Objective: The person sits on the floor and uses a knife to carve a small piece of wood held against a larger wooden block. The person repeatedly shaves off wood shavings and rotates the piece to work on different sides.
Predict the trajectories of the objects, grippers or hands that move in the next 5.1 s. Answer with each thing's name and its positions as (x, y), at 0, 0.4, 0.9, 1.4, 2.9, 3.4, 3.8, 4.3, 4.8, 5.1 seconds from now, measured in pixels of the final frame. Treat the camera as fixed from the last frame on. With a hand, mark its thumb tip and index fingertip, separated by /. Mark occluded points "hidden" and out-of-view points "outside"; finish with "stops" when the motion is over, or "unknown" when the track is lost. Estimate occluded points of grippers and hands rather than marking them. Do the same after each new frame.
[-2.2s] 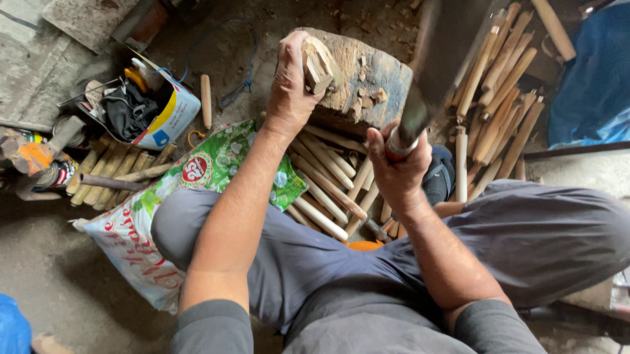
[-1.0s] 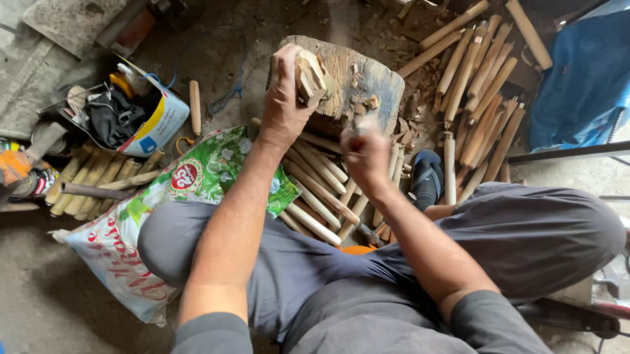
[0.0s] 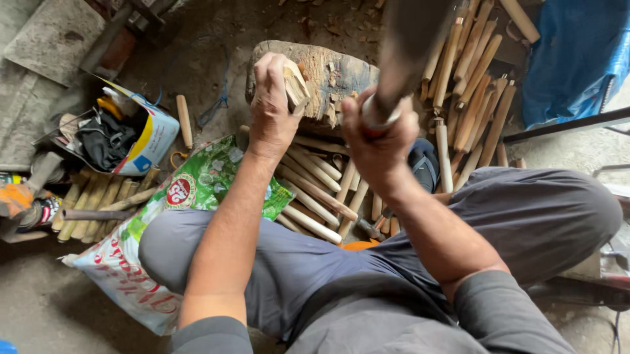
machete with orange handle: (402, 57) (307, 75) (309, 69) (416, 48) (335, 66) (320, 83) (399, 61) (320, 83) (327, 83) (327, 82)
partly carved piece of wood: (292, 85) (283, 86) (287, 78) (290, 77) (283, 75) (281, 73) (281, 70) (282, 73) (294, 75) (287, 83)
left hand: (305, 95)/(285, 56) (301, 85)/(273, 45) (301, 87)/(273, 45) (307, 89)/(278, 46) (304, 85)/(270, 43) (304, 94)/(267, 52) (304, 85)/(271, 49) (305, 86)/(269, 46) (312, 89)/(272, 52) (307, 83)/(270, 45)
right hand: (350, 114)/(365, 116) (323, 154)/(323, 142) (325, 145)/(327, 138) (362, 104)/(371, 111) (343, 140)/(350, 138) (329, 171)/(333, 163) (358, 121)/(370, 129) (330, 164)/(333, 159) (341, 156)/(340, 151) (348, 153)/(344, 146)

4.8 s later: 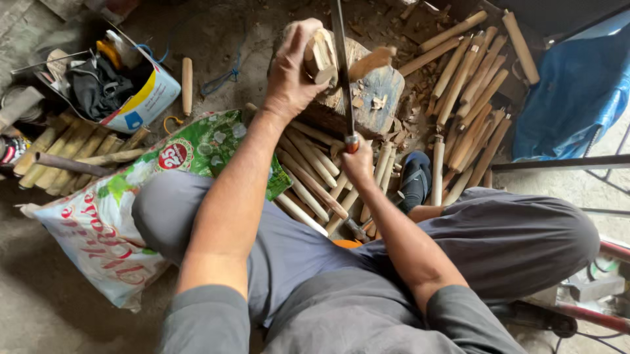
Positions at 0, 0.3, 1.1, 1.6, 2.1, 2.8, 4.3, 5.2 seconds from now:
machete with orange handle: (344, 74) (347, 71) (418, 68) (374, 59) (390, 60) (338, 64) (351, 43) (362, 38)
partly carved piece of wood: (320, 56) (312, 62) (310, 47) (309, 42) (307, 52) (309, 59) (309, 56) (311, 47)
left hand: (332, 74)/(306, 27) (329, 67)/(304, 20) (325, 67)/(293, 15) (324, 61)/(302, 18) (306, 54)/(276, 18) (312, 43)/(285, 19) (282, 16)/(287, 16) (284, 21)/(289, 21)
right hand: (343, 147)/(344, 142) (353, 144)/(352, 136) (373, 122)/(379, 125) (355, 132)/(361, 131) (367, 144)/(376, 140) (345, 152)/(348, 145) (349, 138)/(360, 139) (353, 142)/(363, 142)

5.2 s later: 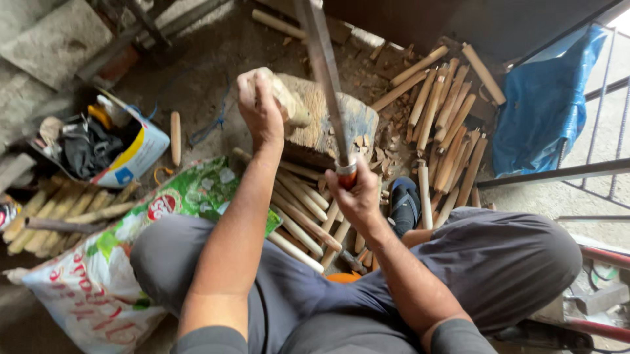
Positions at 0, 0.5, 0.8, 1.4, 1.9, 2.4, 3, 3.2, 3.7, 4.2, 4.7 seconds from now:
machete with orange handle: (329, 88) (318, 108) (300, 104) (293, 103) (317, 112) (308, 116) (304, 116) (304, 123) (318, 125) (343, 120) (304, 123)
partly carved piece of wood: (285, 99) (283, 110) (281, 106) (275, 108) (286, 108) (285, 99) (287, 112) (279, 113) (289, 103) (282, 111) (278, 102)
right hand: (332, 179)/(342, 179) (328, 180)/(337, 182) (320, 183)/(324, 181) (319, 184)/(322, 179) (326, 181)/(328, 185) (323, 168)/(329, 171) (320, 176)/(325, 175) (329, 189)/(333, 178) (324, 181)/(333, 175) (339, 181)/(339, 173) (310, 178)/(318, 171)

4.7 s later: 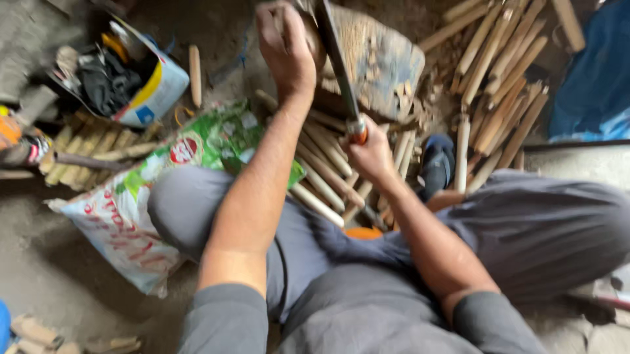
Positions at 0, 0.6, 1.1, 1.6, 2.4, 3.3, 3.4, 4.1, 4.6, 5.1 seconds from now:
machete with orange handle: (339, 67) (334, 67) (395, 65) (418, 55) (343, 70) (442, 56) (356, 72) (349, 54) (342, 70) (344, 59)
partly carved piece of wood: (310, 37) (312, 50) (316, 41) (317, 32) (316, 43) (318, 31) (320, 36) (316, 22) (319, 47) (321, 33)
left hand: (289, 22)/(290, 22) (291, 14)/(292, 11) (285, 15)/(284, 15) (286, 16)/(287, 16) (288, 25)/(287, 17) (285, 14)/(282, 4) (286, 14)/(281, 2) (290, 14)/(289, 10) (299, 20)/(293, 10) (300, 15)/(295, 5)
right hand: (339, 134)/(348, 127) (340, 136)/(345, 134) (361, 121)/(368, 133) (371, 119)/(382, 121) (347, 140)/(349, 135) (375, 113)/(385, 118) (353, 125)/(359, 127) (348, 145)/(350, 136) (341, 141)/(345, 134) (351, 130)/(353, 125)

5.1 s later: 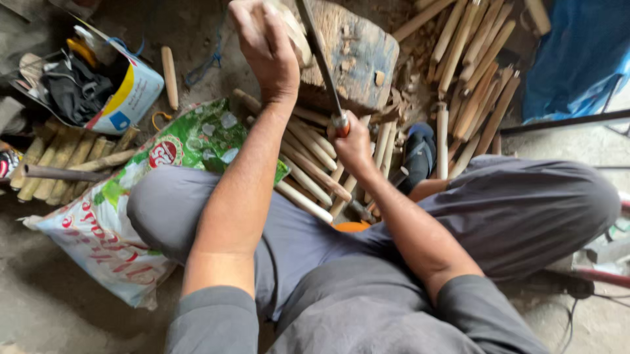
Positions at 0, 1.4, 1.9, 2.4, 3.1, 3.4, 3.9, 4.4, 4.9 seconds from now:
machete with orange handle: (321, 59) (326, 61) (407, 51) (356, 53) (358, 54) (326, 65) (363, 62) (335, 64) (331, 61)
partly carved piece of wood: (293, 35) (302, 44) (296, 49) (289, 71) (296, 60) (301, 53) (298, 53) (287, 52) (283, 51)
left hand: (270, 19)/(265, 9) (273, 25)/(274, 11) (272, 37)/(268, 16) (258, 31)/(262, 14) (261, 36)/(262, 15) (274, 39)/(275, 23) (273, 41)/(274, 24) (279, 52)/(256, 22) (287, 72)/(256, 16)
right hand: (334, 129)/(335, 124) (336, 125)/(338, 123) (360, 109)/(369, 110) (352, 116)/(360, 114) (356, 110)/(367, 114) (331, 132)/(332, 125) (350, 119)/(351, 116) (341, 141)/(346, 134) (345, 138)/(345, 126)

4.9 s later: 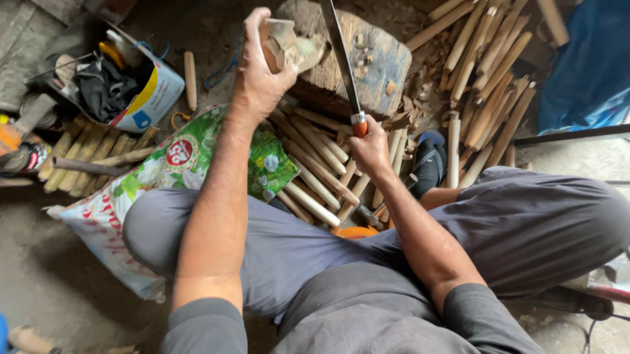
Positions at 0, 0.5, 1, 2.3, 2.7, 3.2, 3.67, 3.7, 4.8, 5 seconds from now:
machete with orange handle: (343, 59) (337, 52) (489, 66) (460, 42) (345, 41) (373, 42) (333, 41) (331, 37) (464, 42) (430, 58)
partly carved piece of wood: (291, 48) (309, 39) (307, 41) (302, 46) (290, 33) (303, 52) (320, 53) (319, 46) (303, 22) (304, 12)
left hand: (296, 70)/(266, 11) (320, 55)/(295, 6) (315, 65)/(286, 17) (302, 67)/(271, 40) (304, 61)/(270, 29) (307, 68)/(289, 24) (321, 72)/(311, 21) (322, 71)/(311, 21) (288, 3)/outside outside
right hand: (352, 139)/(353, 128) (348, 116)/(346, 114) (410, 130)/(407, 140) (377, 108)/(388, 110) (348, 135)/(355, 125) (357, 120)/(370, 119) (346, 130)/(351, 124) (347, 132)/(353, 125) (387, 115)/(395, 129) (360, 107)/(360, 97)

